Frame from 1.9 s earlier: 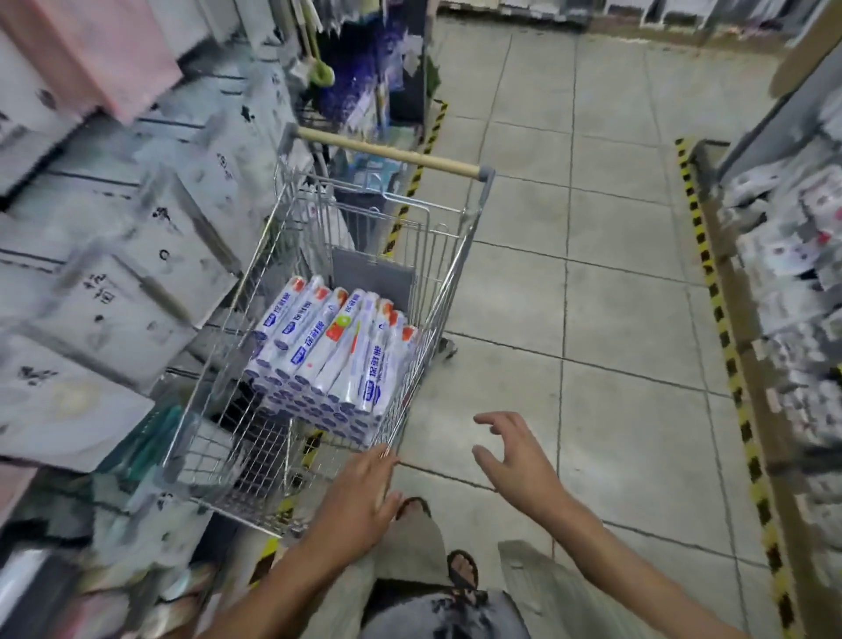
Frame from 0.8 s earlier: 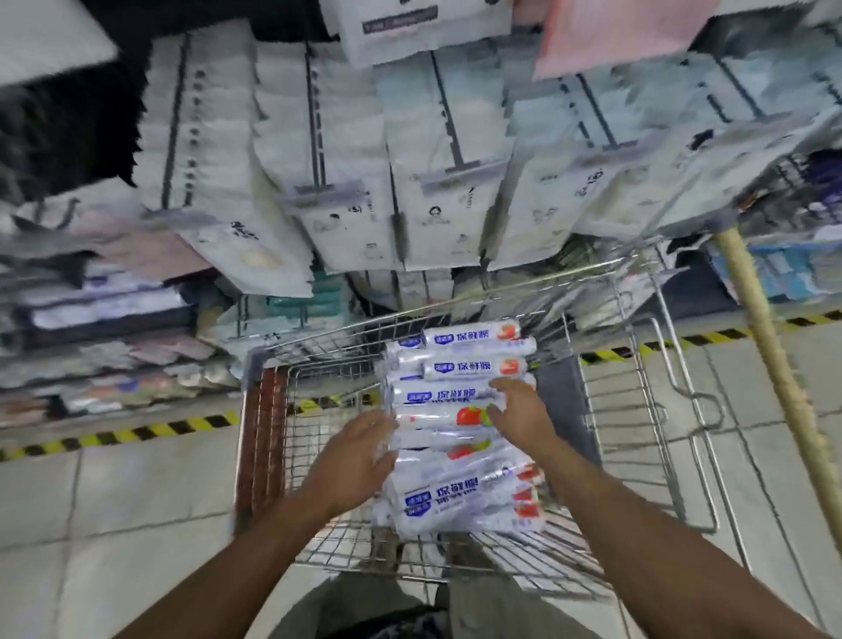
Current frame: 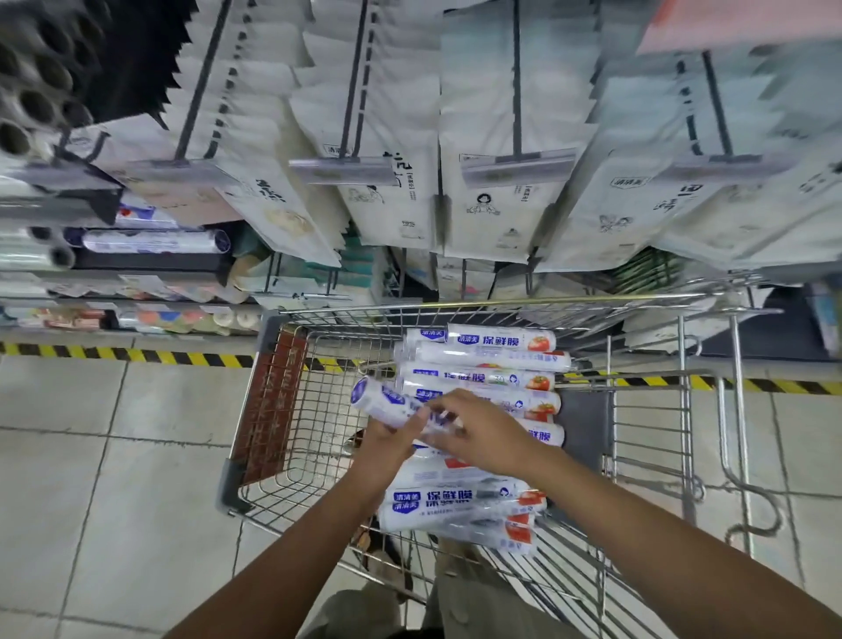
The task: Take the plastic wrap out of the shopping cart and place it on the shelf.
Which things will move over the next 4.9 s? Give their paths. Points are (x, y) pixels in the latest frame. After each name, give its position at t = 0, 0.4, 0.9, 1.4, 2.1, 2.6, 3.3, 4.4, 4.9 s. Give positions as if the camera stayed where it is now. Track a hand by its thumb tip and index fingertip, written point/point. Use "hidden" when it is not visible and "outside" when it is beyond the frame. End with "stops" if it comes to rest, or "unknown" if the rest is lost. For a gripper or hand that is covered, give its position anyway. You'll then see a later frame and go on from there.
short plastic wrap roll: (403, 410) (372, 444) (343, 452) (200, 512) outside outside outside outside outside
short plastic wrap roll: (501, 340) (503, 338) (491, 351) (254, 452) outside outside outside outside outside
left hand: (427, 411)/(424, 404) (388, 430)/(390, 432) (356, 433)/(358, 438) (166, 513)/(167, 490) outside outside outside outside outside
right hand: (424, 435)/(427, 411) (487, 363)/(486, 326) (465, 370)/(459, 341) (203, 463)/(219, 430) outside outside outside outside outside

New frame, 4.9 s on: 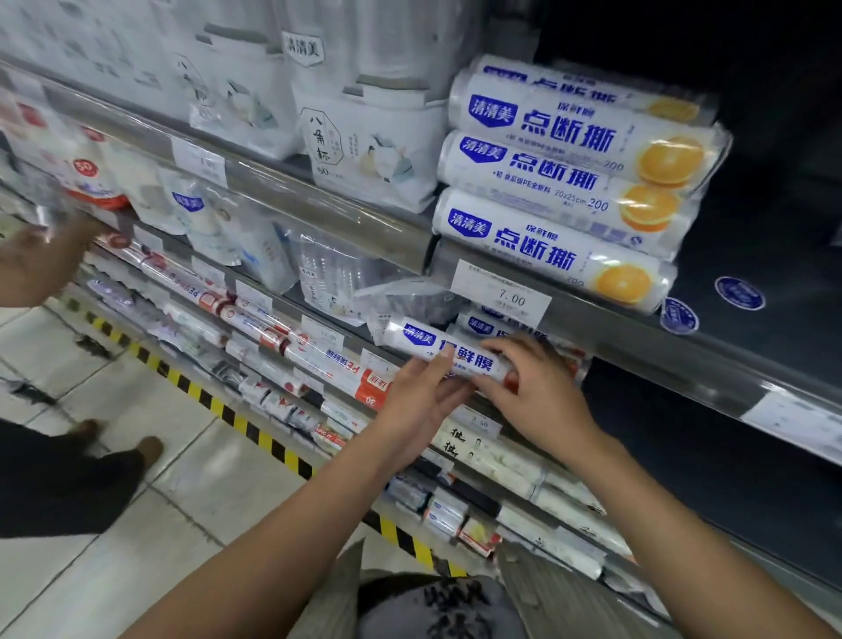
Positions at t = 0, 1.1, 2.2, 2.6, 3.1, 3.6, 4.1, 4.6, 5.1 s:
short plastic wrap roll: (450, 352) (498, 372) stops
left hand: (452, 353)/(457, 363) (435, 429)/(454, 385) outside outside unknown
right hand: (474, 376)/(480, 341) (522, 369)/(541, 324) outside outside unknown

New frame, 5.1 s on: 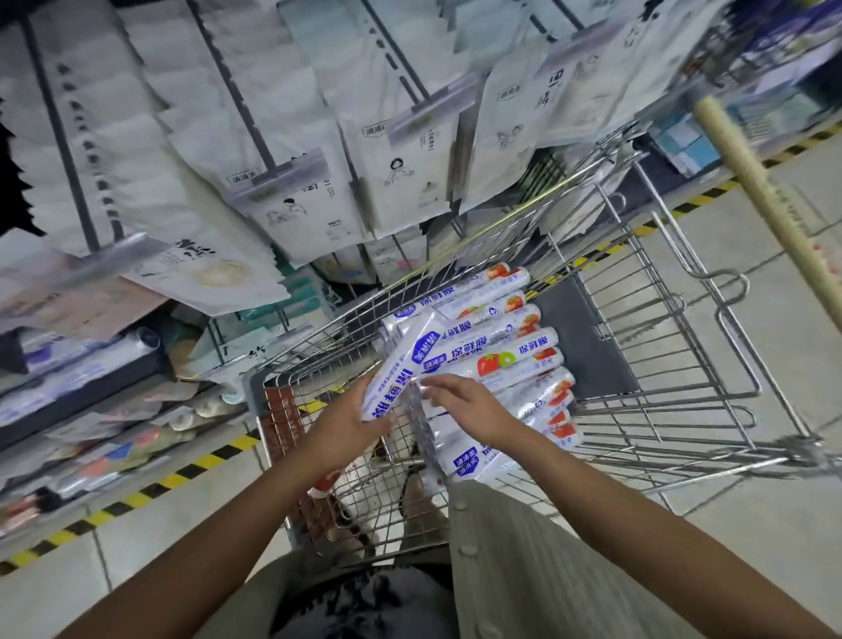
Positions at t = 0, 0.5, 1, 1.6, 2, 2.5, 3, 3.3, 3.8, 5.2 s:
long plastic wrap roll: (382, 395) (344, 418) (330, 415) (203, 450) outside outside outside outside outside outside
long plastic wrap roll: (492, 364) (488, 362) (476, 354) (299, 368) outside outside outside outside outside outside
left hand: (402, 416)/(391, 376) (368, 434)/(350, 407) (354, 429)/(334, 401) (224, 468)/(211, 441) outside outside outside outside outside outside
right hand: (431, 396)/(422, 390) (485, 398)/(478, 374) (464, 369)/(460, 341) (286, 333)/(270, 337) outside outside outside outside outside outside

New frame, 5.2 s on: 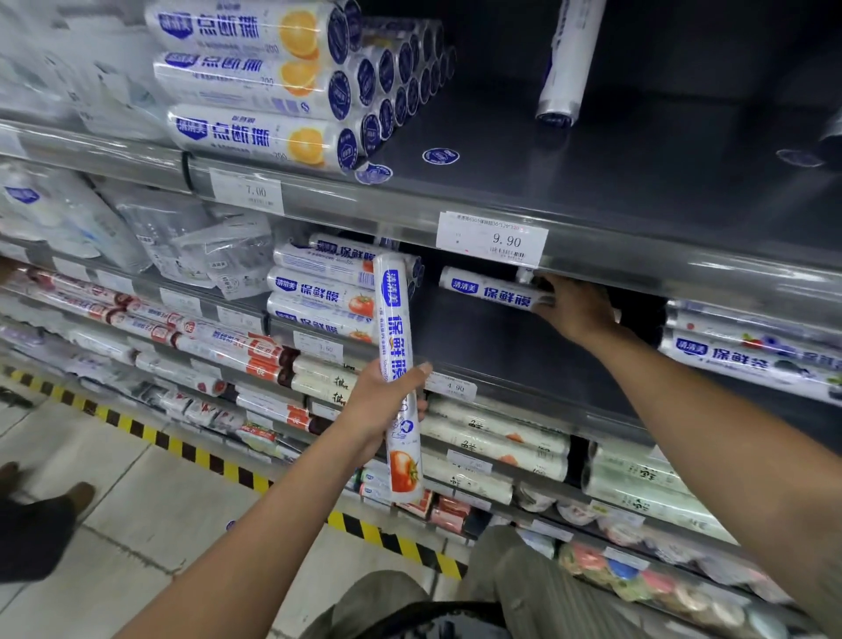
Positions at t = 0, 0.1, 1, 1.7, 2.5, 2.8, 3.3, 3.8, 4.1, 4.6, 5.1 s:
long plastic wrap roll: (399, 377) (400, 377) (440, 370) (520, 336) (523, 314) stops
left hand: (429, 367)/(417, 370) (427, 359)/(420, 367) (422, 337)/(459, 356) (475, 378)/(471, 344) (475, 390)/(471, 356) (472, 404)/(471, 362) (470, 561)/(475, 509) outside outside outside outside
right hand: (537, 303)/(541, 283) (528, 306)/(537, 285) (473, 345)/(450, 368) (530, 352)/(536, 326) (533, 327)/(541, 308) (532, 340)/(540, 309) (593, 566)/(597, 521) outside outside unknown

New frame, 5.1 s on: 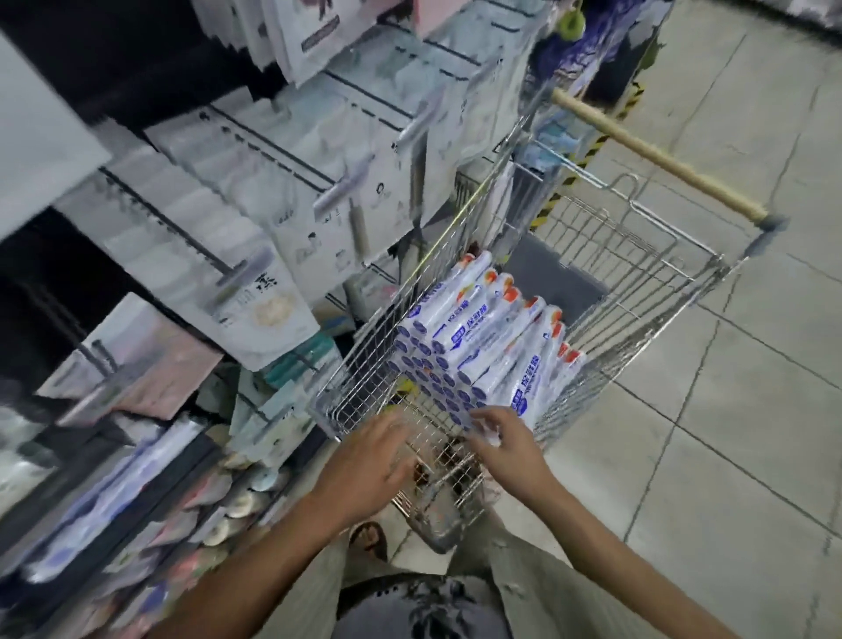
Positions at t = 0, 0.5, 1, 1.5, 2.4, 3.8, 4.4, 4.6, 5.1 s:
long plastic wrap roll: (463, 314) (456, 276) (459, 271) (412, 343) (353, 449) hidden hidden hidden hidden
long plastic wrap roll: (500, 343) (500, 343) (500, 343) (474, 345) (377, 386) outside outside outside outside
left hand: (410, 458)/(414, 424) (420, 383)/(402, 374) (434, 364)/(405, 345) (429, 364)/(400, 356) (376, 436)/(356, 432) unknown
right hand: (469, 436)/(465, 417) (447, 340)/(429, 323) (429, 322)/(410, 302) (468, 337)/(458, 331) (359, 371)/(353, 349) unknown

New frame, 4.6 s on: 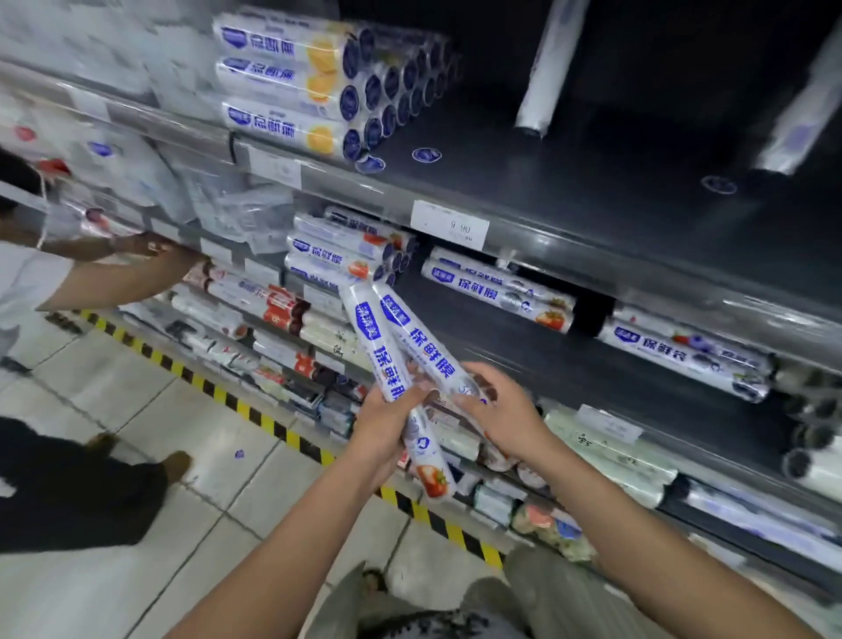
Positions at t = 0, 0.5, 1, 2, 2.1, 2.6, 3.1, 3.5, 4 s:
long plastic wrap roll: (397, 390) (365, 351) (373, 333) (467, 316) (466, 316) (468, 315) (471, 320) (471, 320) hidden
long plastic wrap roll: (434, 360) (481, 303) (483, 305) (479, 302) (479, 302) (479, 302) (479, 302) (479, 302) hidden
left hand: (431, 385)/(420, 372) (384, 338)/(381, 342) (361, 307)/(386, 329) (414, 363)/(420, 315) (413, 365)/(420, 314) (408, 367)/(419, 315) (425, 425)/(437, 389) (526, 633)/(527, 585) outside
right hand: (451, 395)/(456, 368) (489, 321)/(496, 301) (491, 318)/(498, 298) (478, 333)/(485, 307) (473, 331)/(483, 297) (477, 330)/(488, 303) (505, 436)/(513, 414) outside outside

